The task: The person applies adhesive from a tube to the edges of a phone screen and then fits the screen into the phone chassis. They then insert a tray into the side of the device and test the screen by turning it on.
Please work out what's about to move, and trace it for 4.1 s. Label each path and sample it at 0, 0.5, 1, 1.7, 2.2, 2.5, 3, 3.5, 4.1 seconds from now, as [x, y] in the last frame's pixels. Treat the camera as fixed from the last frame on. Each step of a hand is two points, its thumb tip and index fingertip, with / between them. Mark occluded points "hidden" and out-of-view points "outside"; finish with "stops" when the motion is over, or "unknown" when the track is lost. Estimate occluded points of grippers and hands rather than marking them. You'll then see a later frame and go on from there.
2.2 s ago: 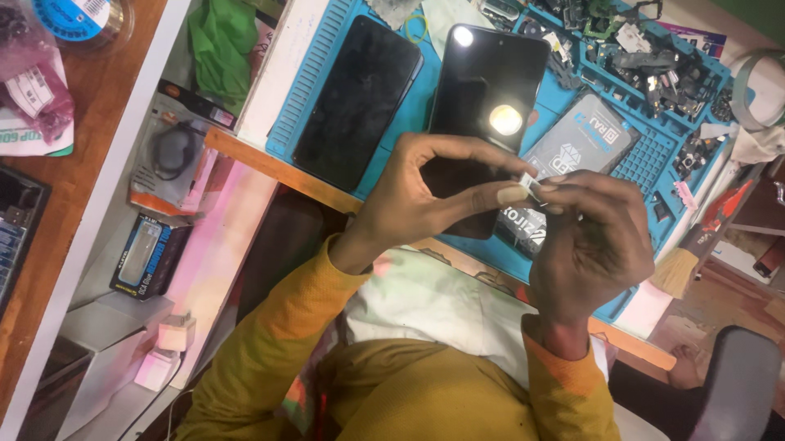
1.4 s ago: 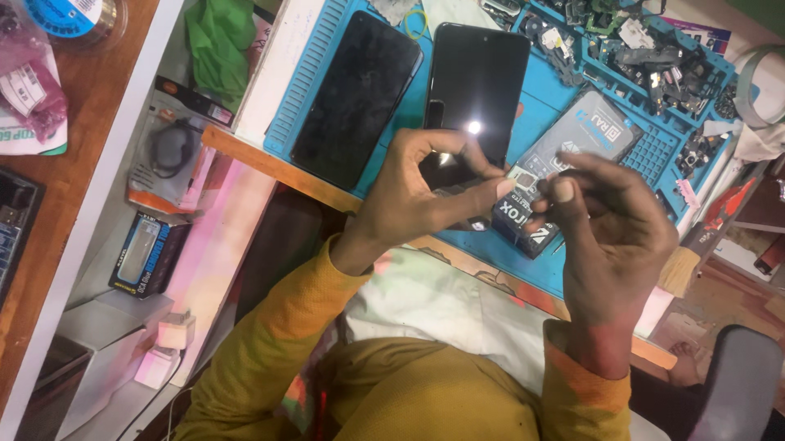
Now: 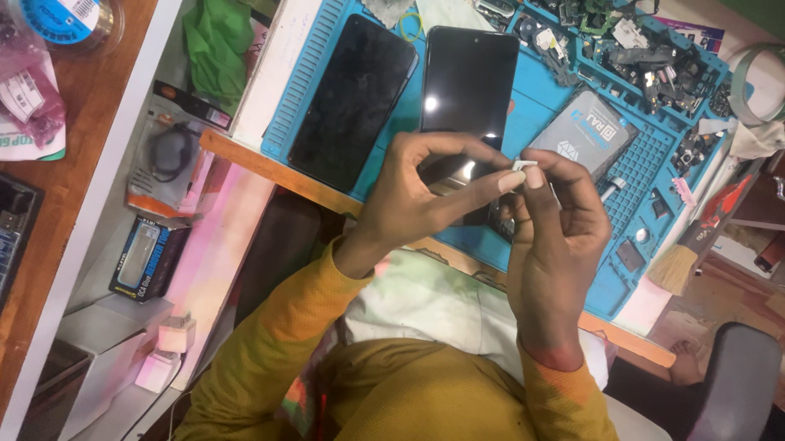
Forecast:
smartphone with silver-green frame: [466, 116] [454, 112] [461, 104] [372, 94] [402, 103] [420, 107] stops
SIM tray: [524, 168] [510, 162] [514, 181] [447, 97] [472, 126] [490, 136] [488, 141] [491, 146] [498, 149]
small white SIM card: hidden hidden hidden hidden hidden [504, 132] [517, 135] [507, 144] [534, 147]
thin metal ejector pin: [554, 196] hidden hidden [475, 213] hidden hidden hidden hidden hidden
left hand: [507, 183]/[507, 174] [502, 173]/[498, 166] [509, 189]/[511, 160] [431, 112]/[433, 110] [459, 135]/[459, 138] [472, 145]/[469, 150] [473, 143]/[477, 147] [476, 148]/[477, 152] [482, 149]/[481, 164]
right hand: [533, 176]/[530, 158] [522, 174]/[514, 158] [540, 177]/[523, 155] [463, 174]/[467, 159] [509, 149]/[512, 128] [502, 145]/[512, 118] [518, 145]/[527, 119] [509, 154]/[520, 130] [538, 155]/[543, 131]

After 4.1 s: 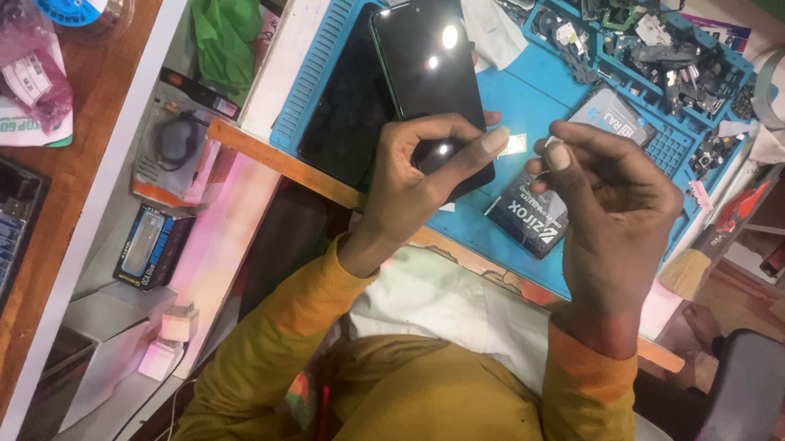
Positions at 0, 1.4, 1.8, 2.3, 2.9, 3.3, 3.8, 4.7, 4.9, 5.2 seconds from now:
smartphone with silver-green frame: [433, 98] [443, 100] [436, 96] [464, 111] [467, 121] [472, 139] [481, 175] [437, 209] [427, 219] [420, 223]
SIM tray: [514, 143] [532, 140] [529, 141] [631, 162] [517, 230] [594, 228] [539, 253] [472, 280] [470, 288] [465, 295]
small white SIM card: [552, 142] [534, 140] [531, 141] hidden hidden hidden hidden hidden hidden hidden
left hand: [498, 143]/[496, 158] [513, 154]/[513, 157] [508, 153]/[513, 148] [455, 124]/[432, 33] [397, 89]/[479, 58] [524, 215]/[434, 73] [543, 279]/[481, 143] [444, 229]/[428, 142] [443, 250]/[428, 156] [451, 250]/[416, 162]
right hand: [556, 150]/[562, 126] [533, 153]/[530, 132] [531, 155]/[533, 134] [630, 178]/[628, 168] [531, 241]/[527, 218] [608, 238]/[607, 219] [560, 261]/[569, 248] [493, 283]/[506, 258] [492, 287]/[502, 258] [485, 294]/[493, 263]

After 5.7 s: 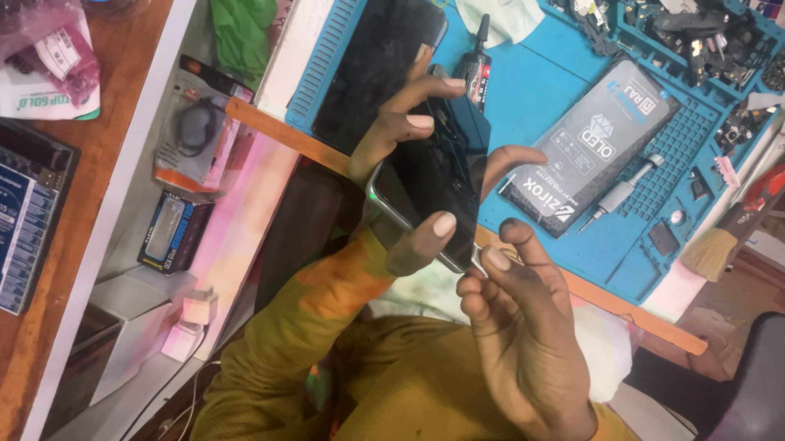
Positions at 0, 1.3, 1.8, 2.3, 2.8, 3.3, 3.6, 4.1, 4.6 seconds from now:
smartphone with silver-green frame: [438, 181] [496, 158] [495, 166] [488, 166] [490, 169] [501, 172] [491, 160] [492, 158] [451, 178]
SIM tray: [478, 260] [557, 217] [554, 227] [549, 228] [546, 232] [549, 242] [541, 224] [552, 210] [489, 251]
left hand: [465, 213]/[429, 123] [557, 209]/[522, 104] [554, 215]/[535, 122] [554, 201]/[527, 131] [547, 189]/[530, 137] [554, 219]/[545, 154] [558, 218]/[533, 128] [557, 188]/[512, 124] [487, 196]/[454, 120]
right hand: [500, 257]/[503, 234] [556, 227]/[637, 199] [552, 263]/[679, 181] [533, 243]/[651, 156] [555, 238]/[662, 154] [580, 233]/[646, 172] [552, 233]/[618, 188] [559, 227]/[589, 217] [512, 263]/[519, 233]

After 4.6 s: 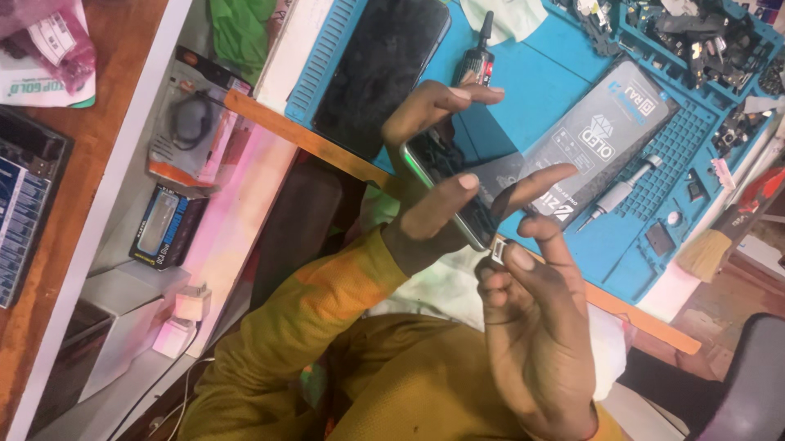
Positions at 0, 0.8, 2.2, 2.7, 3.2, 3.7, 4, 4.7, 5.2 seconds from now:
smartphone with silver-green frame: [464, 175] [458, 191] [535, 210] [577, 184] [575, 183] [585, 151] [587, 152] [587, 150] [561, 155]
SIM tray: [499, 249] [496, 269] hidden hidden hidden [614, 253] [613, 255] [610, 258] [608, 261]
left hand: [500, 193]/[468, 117] [496, 216]/[467, 148] [534, 226]/[565, 259] [559, 183]/[598, 114] [547, 169]/[546, 132] [561, 197]/[550, 105] [560, 199]/[548, 98] [556, 199]/[550, 96] [554, 173]/[559, 118]
right hand: [523, 261]/[529, 231] [517, 262]/[514, 232] [600, 258]/[596, 230] [617, 256]/[620, 236] [618, 254]/[628, 230] [632, 253]/[663, 229] [634, 254]/[666, 228] [625, 264]/[665, 220] [626, 255]/[636, 254]

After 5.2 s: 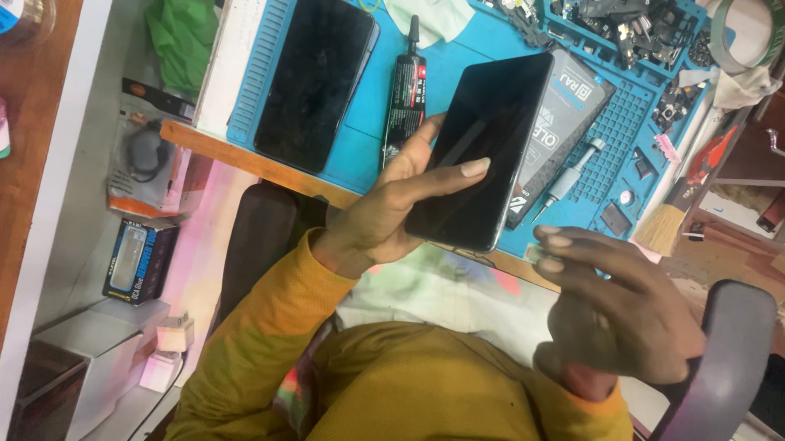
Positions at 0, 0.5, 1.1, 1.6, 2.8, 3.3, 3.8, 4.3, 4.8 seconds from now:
smartphone with silver-green frame: [483, 152] [496, 174] [485, 164] [491, 154] [465, 150] [469, 144] [464, 141] [425, 115] [485, 130]
SIM tray: [535, 255] [514, 245] [504, 239] [510, 251] [485, 268] hidden hidden hidden hidden
left hand: [472, 173]/[482, 114] [482, 183]/[494, 136] [477, 187]/[479, 118] [476, 190]/[468, 102] [478, 233]/[430, 99] [485, 230]/[426, 96] [481, 219]/[426, 96] [447, 157]/[401, 75] [487, 183]/[473, 70]
right hand: [551, 247]/[560, 245] [541, 241]/[536, 245] [501, 253]/[506, 242] [527, 248]/[535, 236] [495, 286]/[501, 259] [493, 275]/[499, 247] [492, 272]/[499, 241] [520, 223]/[520, 202] [596, 171]/[638, 130]

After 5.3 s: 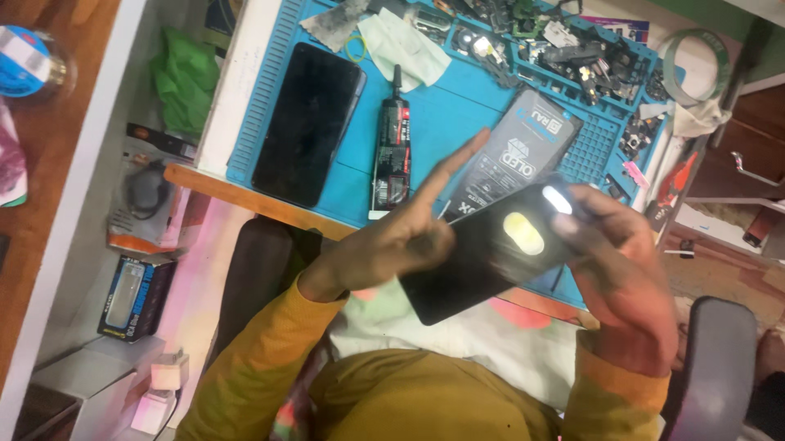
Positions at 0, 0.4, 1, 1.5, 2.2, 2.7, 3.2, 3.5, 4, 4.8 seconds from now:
smartphone with silver-green frame: [491, 250] [442, 220] [429, 233] [408, 211] [361, 219] [352, 236] [371, 254] [397, 256] [402, 252] [375, 228]
black and red adhesive tube: [391, 153] [391, 153] [391, 153] [391, 153] [391, 153] [406, 104] [481, 220] [492, 223] [515, 229] [650, 189]
black tube cap: [397, 77] [397, 77] [397, 77] [397, 77] [397, 77] [444, 106] [502, 142] [461, 147] [385, 155] [339, 170]
left hand: [441, 242]/[473, 136] [343, 156]/[466, 137] [362, 149]/[472, 154] [341, 131]/[453, 137] [308, 133]/[401, 136] [301, 131]/[394, 160] [321, 139]/[447, 190] [349, 152]/[392, 183] [365, 285]/[430, 210] [423, 269]/[419, 182]
right hand: [564, 219]/[546, 194] [458, 294]/[474, 231] [438, 333]/[443, 247] [530, 234]/[516, 219] [420, 162]/[430, 107] [384, 138]/[409, 88] [498, 149]/[474, 174] [437, 172]/[444, 165] [385, 176]/[383, 159] [621, 144]/[647, 131]

